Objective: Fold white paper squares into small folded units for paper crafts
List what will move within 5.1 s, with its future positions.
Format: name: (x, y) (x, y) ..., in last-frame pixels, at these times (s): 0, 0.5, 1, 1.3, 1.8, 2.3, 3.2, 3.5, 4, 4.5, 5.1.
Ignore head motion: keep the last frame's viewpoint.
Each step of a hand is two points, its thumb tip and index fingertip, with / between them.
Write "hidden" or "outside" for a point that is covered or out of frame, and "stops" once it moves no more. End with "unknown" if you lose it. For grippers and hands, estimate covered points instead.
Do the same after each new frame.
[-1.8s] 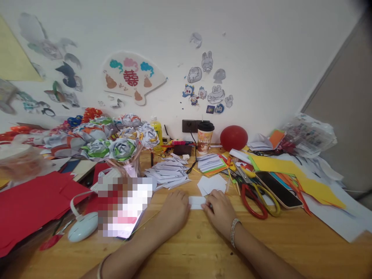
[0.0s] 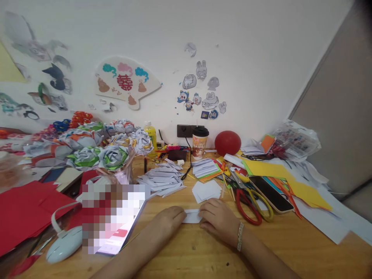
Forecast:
white folded paper: (192, 216) (190, 214) (191, 214) (190, 212) (192, 213) (191, 219) (191, 229) (193, 224) (195, 216) (194, 209) (174, 191)
left hand: (179, 219)/(186, 221) (181, 216)/(181, 223) (179, 213)/(181, 215) (179, 220)/(185, 220) (185, 220)/(189, 219) (182, 218)/(181, 222) (185, 230)/(182, 236) (182, 228)/(183, 233) (180, 219)/(180, 228) (183, 220)/(181, 228) (180, 223)/(181, 229)
right hand: (199, 221)/(198, 220) (200, 217)/(201, 220) (199, 213)/(201, 214) (201, 212)/(203, 213) (198, 215)/(199, 217) (199, 215)/(200, 215) (194, 231)/(197, 229) (199, 223)/(200, 229) (204, 215)/(203, 222) (208, 208)/(207, 216) (190, 189)/(185, 188)

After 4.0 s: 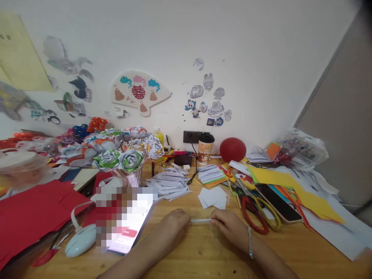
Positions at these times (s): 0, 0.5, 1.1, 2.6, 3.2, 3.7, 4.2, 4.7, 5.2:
white folded paper: (201, 221) (200, 214) (180, 195) hidden hidden hidden hidden hidden hidden
white folded paper: hidden hidden hidden (209, 200) (209, 198) (208, 198) (200, 225) (197, 223) (196, 223)
left hand: (187, 223)/(187, 232) (191, 223)/(188, 232) (186, 227)/(187, 233) (188, 232)/(187, 234) (190, 227)/(188, 233) (190, 223)/(189, 229) (199, 234)/(202, 217) (197, 232)/(194, 226) (200, 248)/(205, 241)
right hand: (211, 220)/(210, 227) (215, 213)/(214, 221) (196, 193)/(191, 193) (213, 209)/(210, 207) (213, 208)/(210, 201) (212, 207)/(208, 199) (199, 234)/(198, 212) (200, 234)/(202, 222) (207, 225)/(207, 229)

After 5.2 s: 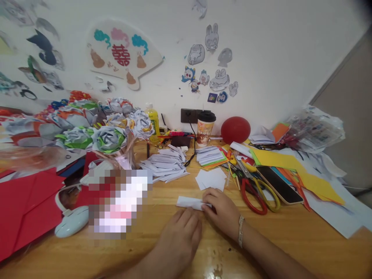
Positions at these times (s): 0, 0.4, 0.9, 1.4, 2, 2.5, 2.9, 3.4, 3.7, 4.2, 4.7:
left hand: (195, 227)/(200, 221) (201, 236)/(202, 211) (197, 237)/(202, 209) (197, 239)/(203, 208) (196, 236)/(203, 207) (177, 219)/(188, 206) (191, 205)/(195, 201) (189, 209)/(190, 216) (189, 218)/(191, 225) (188, 218)/(191, 223) (188, 210)/(189, 216)
right hand: (204, 205)/(203, 209) (204, 201)/(201, 205) (204, 201)/(201, 199) (205, 200)/(202, 202) (203, 202)/(202, 201) (209, 205)/(208, 199) (201, 206)/(201, 201) (206, 204)/(194, 210) (204, 211)/(196, 218) (197, 219)/(197, 219) (195, 210)/(195, 211)

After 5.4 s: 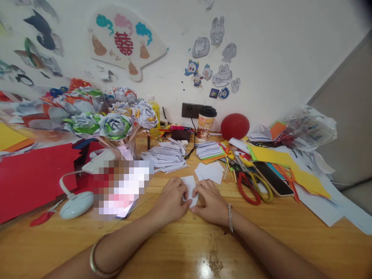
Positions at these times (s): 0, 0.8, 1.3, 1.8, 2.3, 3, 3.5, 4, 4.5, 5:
left hand: (188, 200)/(187, 200) (189, 200)/(185, 198) (174, 188)/(189, 178) (186, 192)/(192, 190) (189, 204)/(194, 203) (189, 207)/(189, 210) (189, 207)/(191, 211) (190, 199)/(188, 203) (189, 200)/(189, 200) (187, 201)/(187, 199)
right hand: (193, 209)/(193, 198) (196, 198)/(195, 192) (203, 199)/(195, 189) (197, 196)/(194, 200) (200, 200)/(197, 202) (197, 209)/(197, 209) (195, 210)/(196, 209) (194, 199)/(194, 201) (194, 198)/(196, 198) (190, 213)/(194, 197)

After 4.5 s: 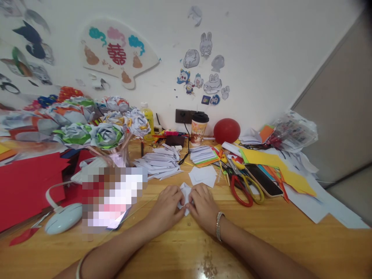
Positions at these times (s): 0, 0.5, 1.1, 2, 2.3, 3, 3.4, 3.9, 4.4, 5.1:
left hand: (184, 206)/(183, 206) (181, 207)/(181, 206) (181, 205)/(179, 202) (176, 198)/(175, 204) (178, 194)/(177, 200) (177, 200)/(183, 196) (179, 207)/(176, 192) (178, 202)/(184, 196) (177, 198)/(179, 200) (177, 193)/(177, 200)
right hand: (188, 203)/(190, 203) (185, 219)/(188, 203) (189, 207)/(191, 199) (196, 197)/(198, 202) (195, 196)/(196, 199) (195, 194)/(197, 194) (193, 207)/(191, 201) (198, 199)/(193, 197) (195, 198)/(191, 192) (195, 195)/(195, 196)

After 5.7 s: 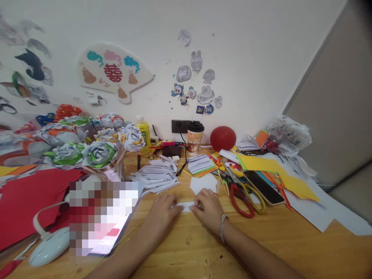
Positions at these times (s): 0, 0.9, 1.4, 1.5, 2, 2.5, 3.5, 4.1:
white folded paper: (185, 206) (186, 206) (184, 211) (184, 210) (186, 211) (184, 212) (171, 189) (171, 185)
left hand: (177, 209)/(182, 209) (179, 212)/(182, 210) (176, 208)/(172, 214) (175, 205)/(171, 209) (181, 242)/(186, 207) (176, 251)/(175, 214) (162, 194)/(162, 196) (160, 203)/(166, 200)
right hand: (192, 206)/(196, 207) (191, 208)/(193, 212) (194, 206)/(195, 209) (193, 206)/(194, 205) (196, 220)/(188, 207) (199, 214)/(193, 213) (181, 183)/(180, 183) (198, 158)/(196, 159)

